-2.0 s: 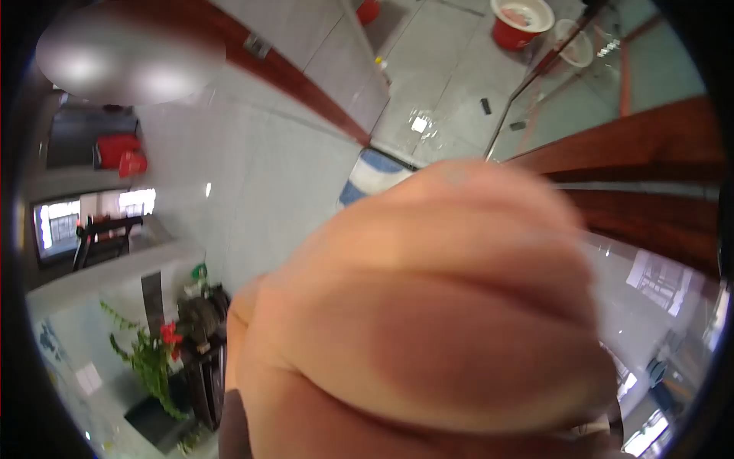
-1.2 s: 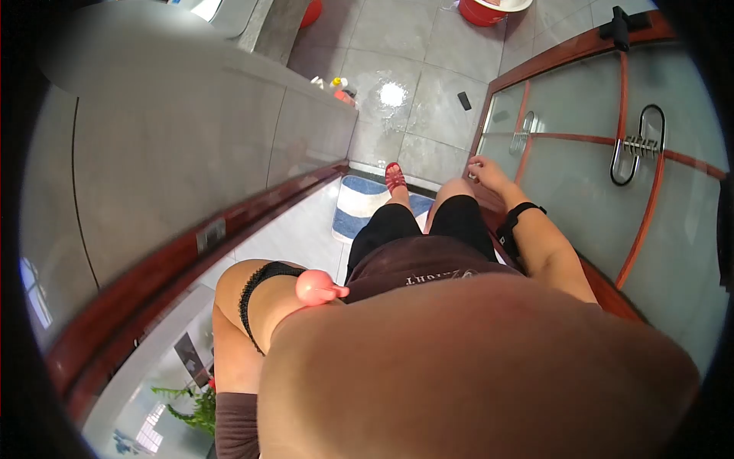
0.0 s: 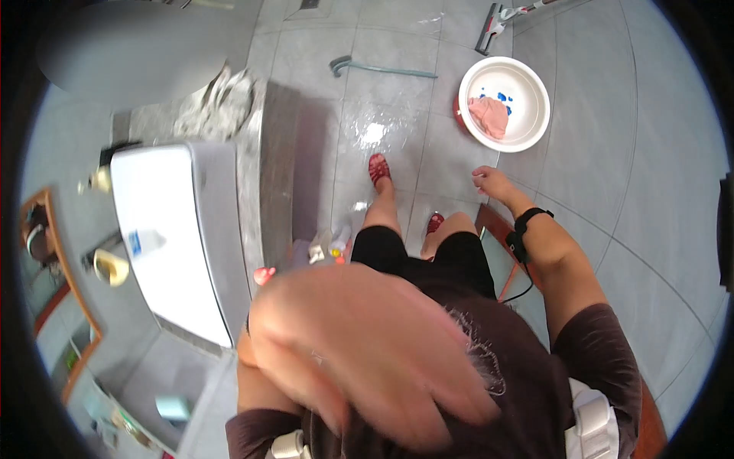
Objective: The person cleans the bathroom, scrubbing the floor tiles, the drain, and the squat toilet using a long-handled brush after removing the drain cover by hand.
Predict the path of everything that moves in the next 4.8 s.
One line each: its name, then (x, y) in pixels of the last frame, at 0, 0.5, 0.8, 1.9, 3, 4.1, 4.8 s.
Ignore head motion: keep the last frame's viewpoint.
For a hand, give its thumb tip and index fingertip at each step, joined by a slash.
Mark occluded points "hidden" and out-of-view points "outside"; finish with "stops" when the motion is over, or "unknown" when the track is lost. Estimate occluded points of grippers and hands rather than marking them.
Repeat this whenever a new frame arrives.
long-handled blue scrub brush: (381, 70) (381, 70) (379, 68) (383, 75) (347, 161) (442, 185) (436, 153)
left hand: (336, 316)/(408, 262) (368, 195)/(350, 175) (360, 181)/(340, 163) (380, 197)/(364, 180) (385, 227)/(369, 209) (390, 288)/(380, 269) (389, 294)/(379, 277)
right hand: (473, 177)/(471, 174) (420, 91)/(422, 88) (420, 77)/(420, 70) (406, 107)/(411, 103) (383, 170)/(379, 160) (455, 222)/(460, 210) (448, 193)/(454, 184)

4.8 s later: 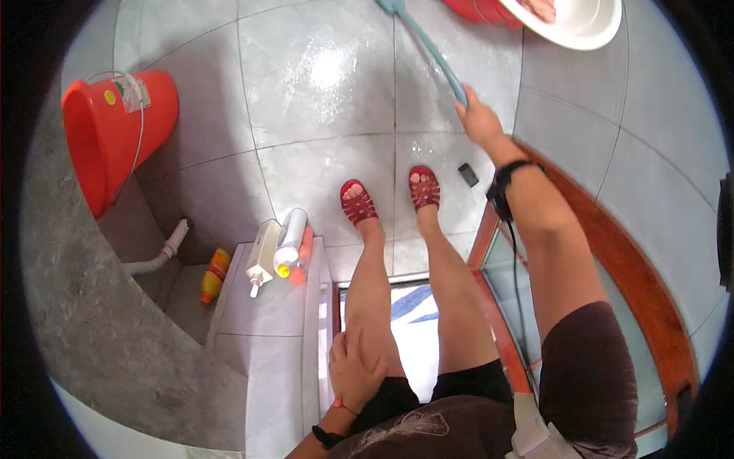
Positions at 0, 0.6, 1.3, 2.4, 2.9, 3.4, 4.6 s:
long-handled blue scrub brush: (429, 48) (383, 113) (294, 210) (208, 178) (220, 188) (213, 249) (182, 182)
left hand: (382, 357)/(357, 329) (377, 363)/(352, 332) (362, 340)/(333, 310) (315, 313)/(280, 299) (314, 323)/(284, 314) (323, 333)/(294, 324) (306, 314)/(284, 309)
right hand: (464, 126)/(471, 108) (423, 177)/(429, 156) (347, 192)/(352, 181) (255, 168)/(256, 155) (255, 164)/(257, 155) (227, 235)/(215, 235) (190, 181)/(182, 177)

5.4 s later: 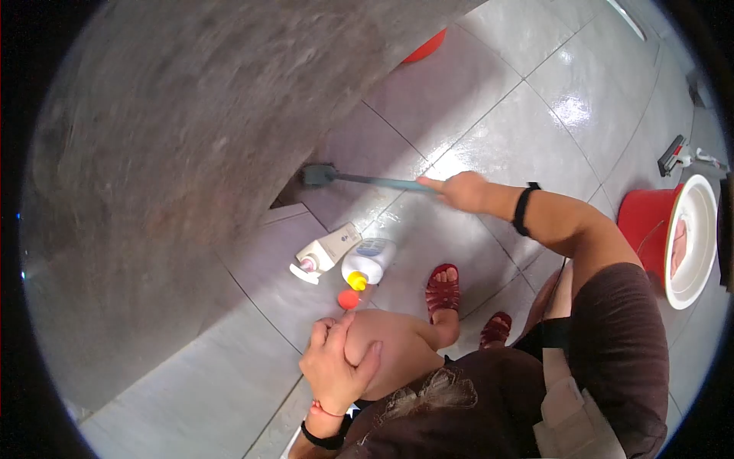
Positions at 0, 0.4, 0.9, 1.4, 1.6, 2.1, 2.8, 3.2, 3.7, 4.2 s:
long-handled blue scrub brush: (376, 181) (406, 206) (355, 186) (477, 130) (432, 219) (451, 187) (516, 144) (604, 138) (620, 223) (647, 161)
left hand: (372, 346)/(351, 319) (389, 351)/(360, 325) (388, 369)/(361, 343) (378, 370)/(346, 346) (386, 364)/(355, 338) (382, 354)/(371, 327) (406, 366)/(381, 322) (453, 316)/(444, 273) (454, 330)/(446, 294) unknown
right hand: (441, 191)/(425, 172) (480, 208)/(463, 184) (413, 204)/(400, 183) (529, 182)/(515, 155) (511, 232)/(496, 207) (519, 218)/(514, 192) (565, 195)/(564, 174) (611, 191)/(614, 185) (602, 269)/(602, 274) (641, 192)/(643, 196)

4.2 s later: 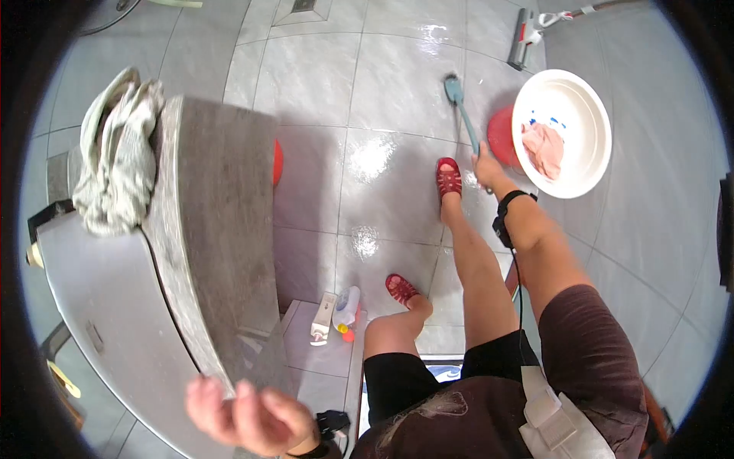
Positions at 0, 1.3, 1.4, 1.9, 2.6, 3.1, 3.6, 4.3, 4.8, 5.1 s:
long-handled blue scrub brush: (466, 119) (354, 84) (346, 116) (343, 51) (388, 11) (275, 30) (247, 61) (299, 2) outside outside
left hand: (261, 386)/(242, 375) (194, 278)/(166, 236) (196, 272)/(178, 228) (224, 362)/(208, 341) (280, 316)/(266, 321) (311, 293)/(292, 302) (322, 275)/(301, 288) (304, 243)/(280, 252) (288, 208)/(261, 214) (281, 192)/(250, 196)
right hand: (469, 157)/(480, 148) (398, 110)/(393, 100) (398, 124)/(394, 116) (386, 66)/(393, 65) (412, 32)/(423, 37) (311, 32)/(319, 30) (281, 48)/(288, 45) (326, 14)/(336, 13) outside outside

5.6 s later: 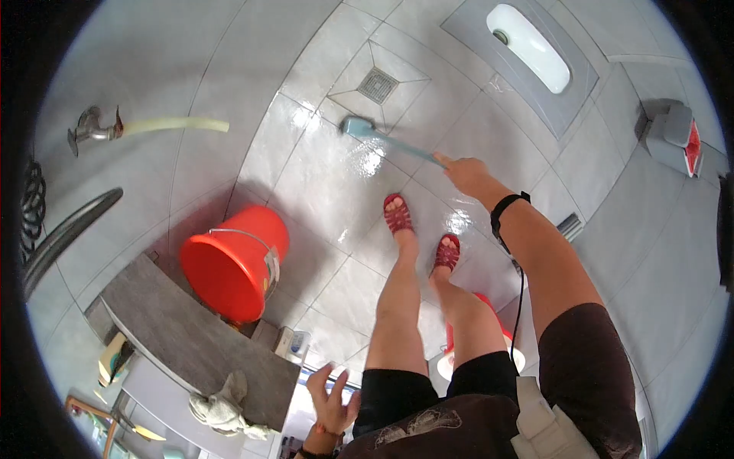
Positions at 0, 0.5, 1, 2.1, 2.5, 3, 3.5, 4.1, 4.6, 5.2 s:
long-handled blue scrub brush: (395, 142) (424, 95) (394, 86) (411, 121) (411, 119) (440, 59) (459, 93) (477, 60) (463, 92) (405, 160)
left hand: (357, 391)/(344, 372) (372, 279)/(352, 246) (368, 221)/(343, 200) unknown
right hand: (450, 168)/(442, 150) (463, 134)/(462, 118) (462, 99)/(455, 85) (460, 130)/(457, 117) (462, 128)/(456, 113) (475, 96)/(485, 88) (510, 115)/(512, 102) (506, 100)/(517, 93) (493, 145)/(501, 138) (459, 186)/(466, 179)

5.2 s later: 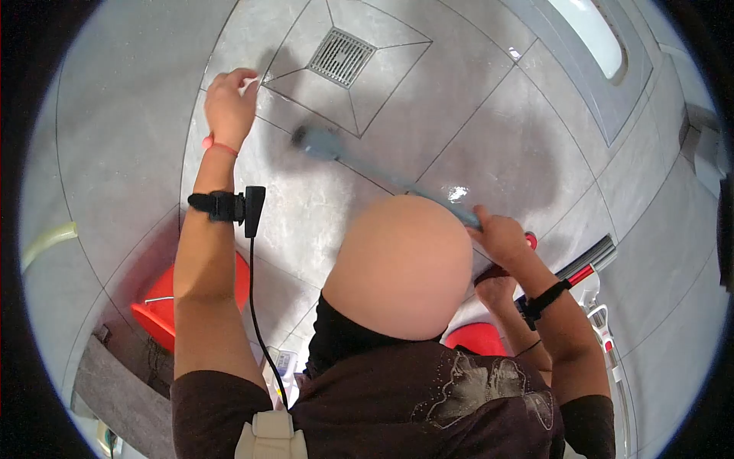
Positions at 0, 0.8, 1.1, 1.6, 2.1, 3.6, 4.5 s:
long-handled blue scrub brush: (390, 181) (482, 157) (484, 155) (482, 155) (479, 153) (475, 143) (434, 78)
square metal drain cover: (341, 57) (341, 57) (346, 62) (347, 63) (348, 58) (310, 2) hidden
left hand: (255, 84)/(256, 75) (333, 44)/(355, 35) (334, 48)/(354, 38) (341, 45)/(356, 32) (344, 55)/(339, 49) (291, 30)/(284, 4) (293, 230)/(276, 217)
right hand: (474, 228)/(485, 214) (526, 252)/(534, 240) (529, 250)/(537, 239) (526, 248)/(536, 236) (522, 246)/(531, 239) (518, 238)/(527, 226) (526, 132)/(506, 94)

